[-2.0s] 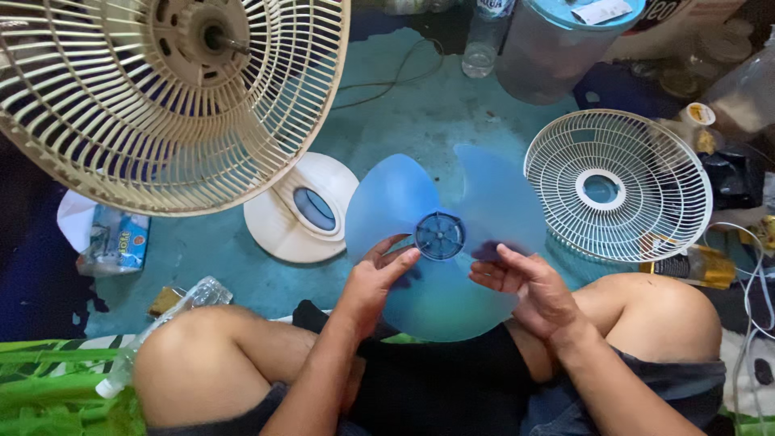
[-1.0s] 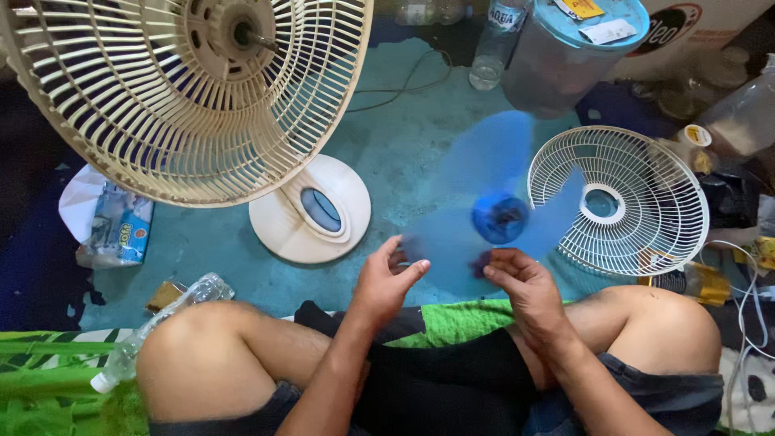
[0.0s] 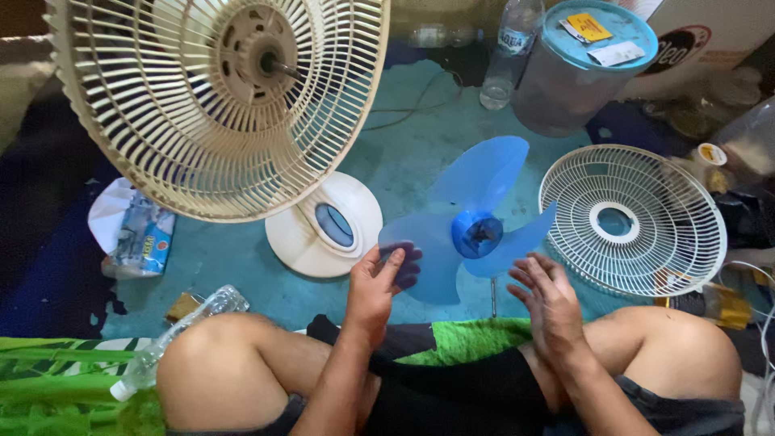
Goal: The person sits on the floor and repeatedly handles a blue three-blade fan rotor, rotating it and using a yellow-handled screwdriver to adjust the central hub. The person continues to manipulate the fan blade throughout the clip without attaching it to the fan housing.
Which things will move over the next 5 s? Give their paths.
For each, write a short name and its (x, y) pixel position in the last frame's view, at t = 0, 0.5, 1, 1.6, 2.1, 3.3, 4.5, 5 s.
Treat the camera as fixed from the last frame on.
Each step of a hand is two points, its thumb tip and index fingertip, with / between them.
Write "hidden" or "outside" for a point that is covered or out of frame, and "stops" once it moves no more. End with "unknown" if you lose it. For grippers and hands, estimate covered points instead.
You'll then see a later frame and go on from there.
blue three-blade fan rotor: (476, 234) (455, 247) (454, 265) (451, 261) (452, 241) (465, 225) (462, 228) (462, 219)
left hand: (401, 251)/(409, 246) (380, 245)/(363, 237) (361, 246)/(370, 224) (363, 248)/(373, 238) (368, 250)/(369, 230) (387, 237)/(388, 216) (385, 249)/(384, 232) (384, 244)/(389, 232)
right hand: (535, 264)/(529, 254) (517, 269)/(518, 257) (503, 285)/(521, 246) (527, 272)/(545, 233) (531, 262)/(517, 248) (530, 233)/(521, 235) (506, 262)/(517, 230) (514, 251)/(524, 219)

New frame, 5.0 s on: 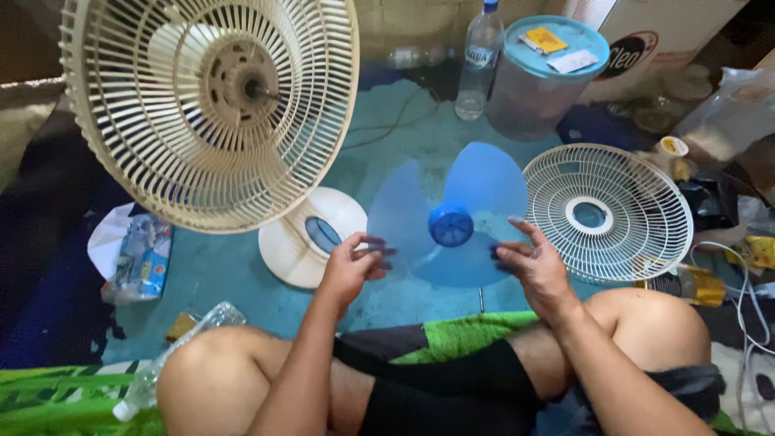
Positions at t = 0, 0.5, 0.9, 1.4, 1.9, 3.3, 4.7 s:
blue three-blade fan rotor: (451, 225) (448, 221) (444, 224) (443, 227) (442, 232) (442, 249) (430, 234)
left hand: (378, 254)/(383, 243) (378, 249)/(381, 237) (376, 251)/(377, 233) (377, 256)/(379, 238) (378, 256)/(375, 235) (363, 262)/(381, 243) (371, 254)/(373, 228)
right hand: (502, 252)/(510, 222) (493, 262)/(484, 249) (490, 263)/(484, 247) (493, 262)/(486, 248) (490, 265)/(484, 252) (503, 255)/(488, 245) (505, 247)/(484, 246)

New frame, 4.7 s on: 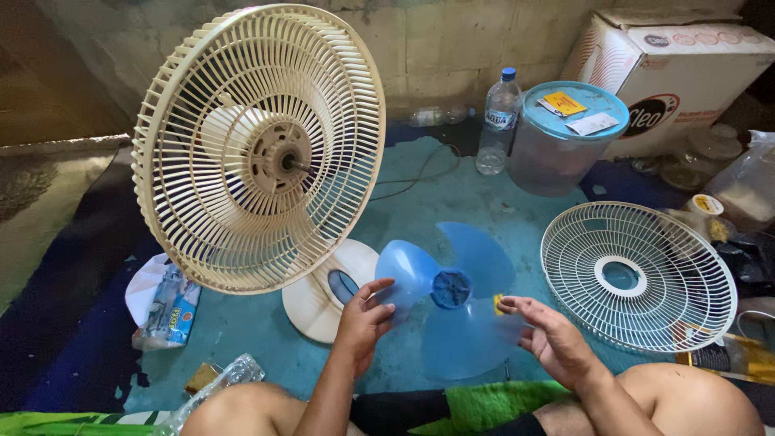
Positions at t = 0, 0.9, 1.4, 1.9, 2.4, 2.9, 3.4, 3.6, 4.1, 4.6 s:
blue three-blade fan rotor: (451, 288) (448, 287) (449, 291) (455, 295) (460, 293) (459, 286) (458, 283) (451, 274) (455, 276) (463, 277)
left hand: (392, 308)/(394, 281) (393, 303)/(366, 263) (398, 300)/(370, 263) (391, 291)/(386, 276) (403, 296)/(350, 268) (427, 318)/(430, 300) (442, 337)/(443, 319) (439, 330)/(441, 310) (445, 331)/(446, 311) (448, 333)/(449, 313)
right hand: (527, 304)/(506, 302) (511, 316)/(501, 307) (516, 312)/(507, 307) (533, 324)/(522, 309) (537, 317)/(530, 306) (535, 318)/(528, 308) (540, 309)/(536, 271) (541, 291)/(514, 283) (510, 308)/(492, 310) (521, 294)/(499, 296)

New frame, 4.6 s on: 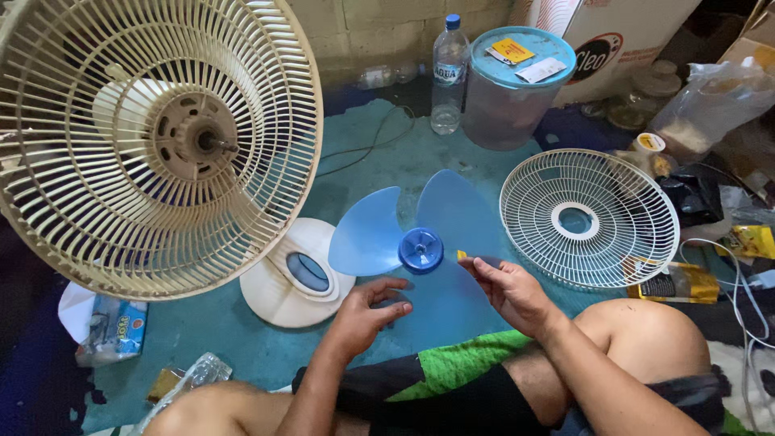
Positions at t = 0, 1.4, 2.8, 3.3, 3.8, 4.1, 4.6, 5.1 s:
blue three-blade fan rotor: (420, 249) (429, 264) (425, 265) (427, 242) (425, 240) (421, 234) (421, 233) (416, 239)
left hand: (409, 308)/(409, 288) (372, 284)/(370, 263) (364, 285)/(365, 274) (348, 265)/(352, 249) (361, 273)/(356, 257) (357, 272)/(352, 253) (363, 276)/(351, 254) (372, 270)/(367, 247)
right hand: (478, 260)/(457, 264) (485, 256)/(470, 260) (515, 235)/(477, 229) (497, 255)/(486, 236) (495, 256)/(486, 238) (480, 276)/(467, 263) (483, 273)/(470, 259) (479, 284)/(464, 266)

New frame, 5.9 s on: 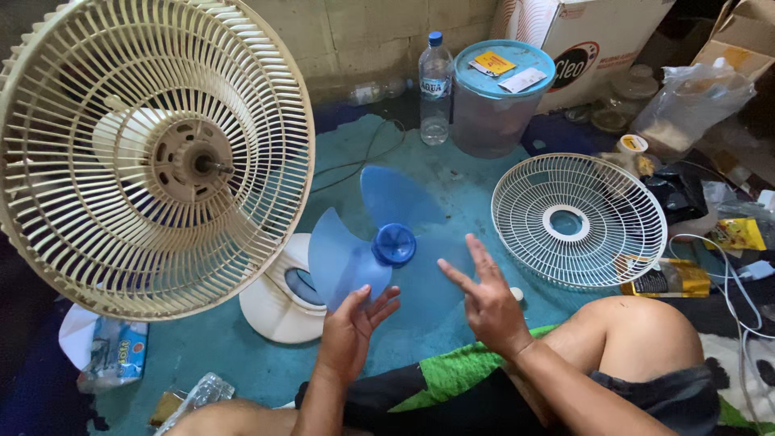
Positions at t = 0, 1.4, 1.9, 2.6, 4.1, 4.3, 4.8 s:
blue three-blade fan rotor: (394, 245) (443, 253) (445, 260) (430, 239) (424, 239) (429, 242) (439, 272)
left hand: (364, 289)/(372, 277) (379, 295)/(384, 292) (378, 292)/(384, 291) (385, 297)/(382, 290) (372, 293)/(371, 278) (374, 294)/(372, 283) (376, 319)/(378, 306)
right hand: (471, 291)/(441, 263) (463, 285)/(457, 275) (494, 261)/(499, 247) (484, 269)/(481, 259) (538, 266)/(522, 272) (599, 243)/(598, 222) (506, 277)/(495, 272)

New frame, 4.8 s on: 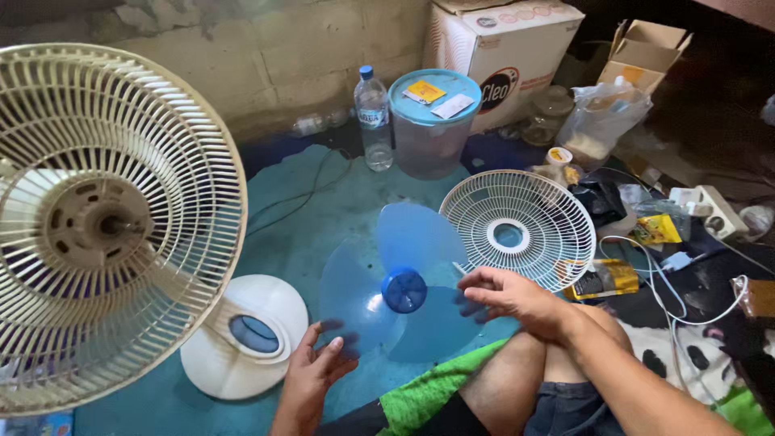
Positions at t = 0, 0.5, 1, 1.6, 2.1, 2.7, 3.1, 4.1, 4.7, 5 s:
blue three-blade fan rotor: (403, 291) (381, 294) (391, 292) (381, 293) (366, 298) (386, 267) (371, 262) (375, 274) (369, 275) (363, 273)
left hand: (339, 341)/(341, 328) (364, 330)/(362, 321) (368, 337)/(365, 325) (342, 326)/(333, 309) (296, 302)/(302, 297) (313, 314)/(318, 302) (291, 301)/(299, 289) (302, 307)/(312, 294) (325, 310)/(334, 304) (321, 307)/(322, 292)
right hand: (469, 296)/(458, 290) (414, 315)/(406, 304) (417, 315)/(410, 307) (445, 290)/(441, 281) (418, 321)/(414, 312) (439, 299)/(430, 290) (429, 304)/(423, 299) (417, 317)/(421, 320) (412, 335)/(407, 333) (409, 338)/(405, 337)

